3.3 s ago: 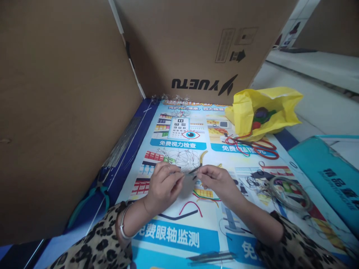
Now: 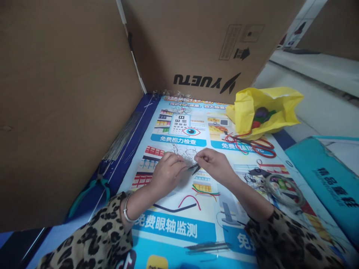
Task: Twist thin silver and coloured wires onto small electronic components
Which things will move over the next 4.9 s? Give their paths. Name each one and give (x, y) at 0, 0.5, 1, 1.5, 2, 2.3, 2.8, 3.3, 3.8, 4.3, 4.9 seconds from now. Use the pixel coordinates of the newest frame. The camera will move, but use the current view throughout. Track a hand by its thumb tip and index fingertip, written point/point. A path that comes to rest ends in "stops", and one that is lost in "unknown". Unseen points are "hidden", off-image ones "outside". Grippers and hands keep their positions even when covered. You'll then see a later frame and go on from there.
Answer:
left hand: (186, 167)/(188, 167) (183, 162)/(185, 164) (181, 160)/(182, 161) (181, 161)/(183, 163) (181, 161)/(183, 163) (181, 163)/(184, 165) (182, 166)/(184, 167) (180, 165)/(183, 165) (181, 167)/(185, 167) (182, 174)/(189, 173) (182, 175)/(189, 173)
right hand: (197, 158)/(197, 161) (201, 158)/(200, 159) (201, 169)/(195, 166) (201, 169)/(196, 169) (199, 171)/(195, 167) (198, 169)/(195, 166) (196, 168)/(196, 171) (196, 169)/(198, 170) (196, 169)/(200, 174) (198, 169)/(202, 174) (197, 169)/(198, 173)

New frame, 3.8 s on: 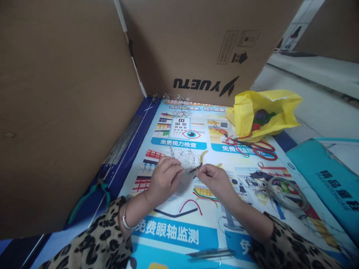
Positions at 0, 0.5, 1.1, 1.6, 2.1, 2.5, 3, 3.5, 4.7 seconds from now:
left hand: (181, 171)/(185, 171) (182, 178)/(189, 177) (183, 179)/(189, 177) (183, 175)/(185, 173) (179, 168)/(184, 167) (173, 171)/(187, 166) (174, 171)/(185, 166) (174, 169)/(183, 165) (178, 171)/(183, 168)
right hand: (196, 172)/(201, 178) (198, 172)/(202, 177) (197, 173)/(198, 177) (197, 171)/(197, 175) (198, 170)/(197, 174) (199, 168)/(199, 173) stops

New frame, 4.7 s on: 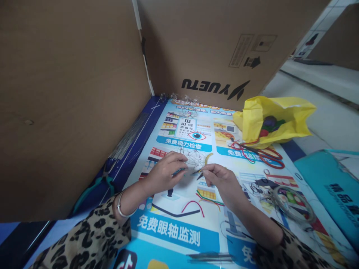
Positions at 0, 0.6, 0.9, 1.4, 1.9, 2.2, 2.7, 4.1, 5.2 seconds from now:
left hand: (183, 171)/(189, 169) (186, 173)/(190, 172) (187, 173)/(192, 174) (188, 176)/(191, 176) (188, 177)/(191, 177) (188, 177)/(191, 178) (188, 179)/(192, 179) (188, 181)/(188, 182) (192, 179)/(193, 176)
right hand: (204, 170)/(202, 172) (202, 172)/(201, 172) (202, 172)/(200, 173) (206, 174)/(197, 172) (203, 176)/(196, 174) (201, 177)/(195, 176) (198, 181)/(195, 180) (201, 187)/(193, 184) (196, 180)/(192, 179)

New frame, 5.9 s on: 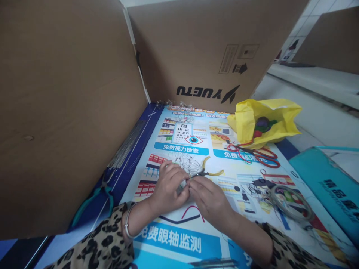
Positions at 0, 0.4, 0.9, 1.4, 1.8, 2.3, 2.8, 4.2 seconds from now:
left hand: (186, 184)/(190, 180) (184, 181)/(187, 181) (183, 177)/(184, 181) (180, 169)/(180, 175) (184, 171)/(184, 176) (187, 176)/(189, 177) (189, 181)/(192, 181) (189, 178)/(191, 180)
right hand: (193, 189)/(185, 184) (196, 189)/(186, 183) (199, 190)/(188, 186) (200, 191)/(189, 186) (199, 180)/(195, 174) (199, 176)/(194, 176) (195, 176)/(192, 170) (197, 179)/(197, 185)

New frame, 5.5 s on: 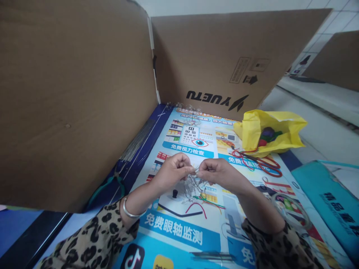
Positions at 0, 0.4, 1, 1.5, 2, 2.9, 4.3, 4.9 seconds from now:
left hand: (195, 168)/(189, 167) (194, 175)/(194, 176) (195, 173)/(192, 175) (197, 172)/(189, 171) (188, 171)/(190, 171) (190, 170)/(192, 175) (193, 172)/(191, 174) (187, 173)/(188, 178)
right hand: (197, 173)/(202, 177) (197, 174)/(202, 178) (201, 171)/(195, 172) (199, 173)/(197, 177) (199, 171)/(195, 174) (198, 173)/(195, 175) (199, 174)/(195, 175) (197, 173)/(191, 168)

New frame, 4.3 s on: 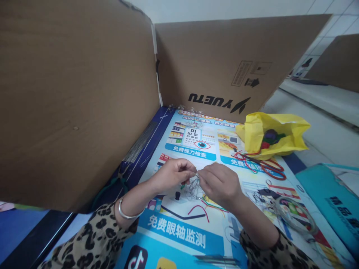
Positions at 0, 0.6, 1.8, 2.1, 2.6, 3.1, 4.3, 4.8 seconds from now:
silver wire mesh ornament: (194, 188) (194, 188) (193, 188) (194, 190) (191, 188) (190, 181) (183, 166) (191, 169)
left hand: (196, 174)/(194, 176) (190, 175)/(191, 180) (189, 172)/(189, 175) (192, 172)/(191, 176) (190, 168)/(189, 172) (184, 161)/(184, 163) (181, 152)/(178, 153) (185, 161)/(183, 162)
right hand: (202, 176)/(198, 177) (200, 175)/(194, 170) (198, 171)/(193, 173) (197, 173)/(195, 176) (200, 175)/(198, 177) (202, 174)/(199, 176) (216, 198)/(215, 205) (221, 202)/(219, 204)

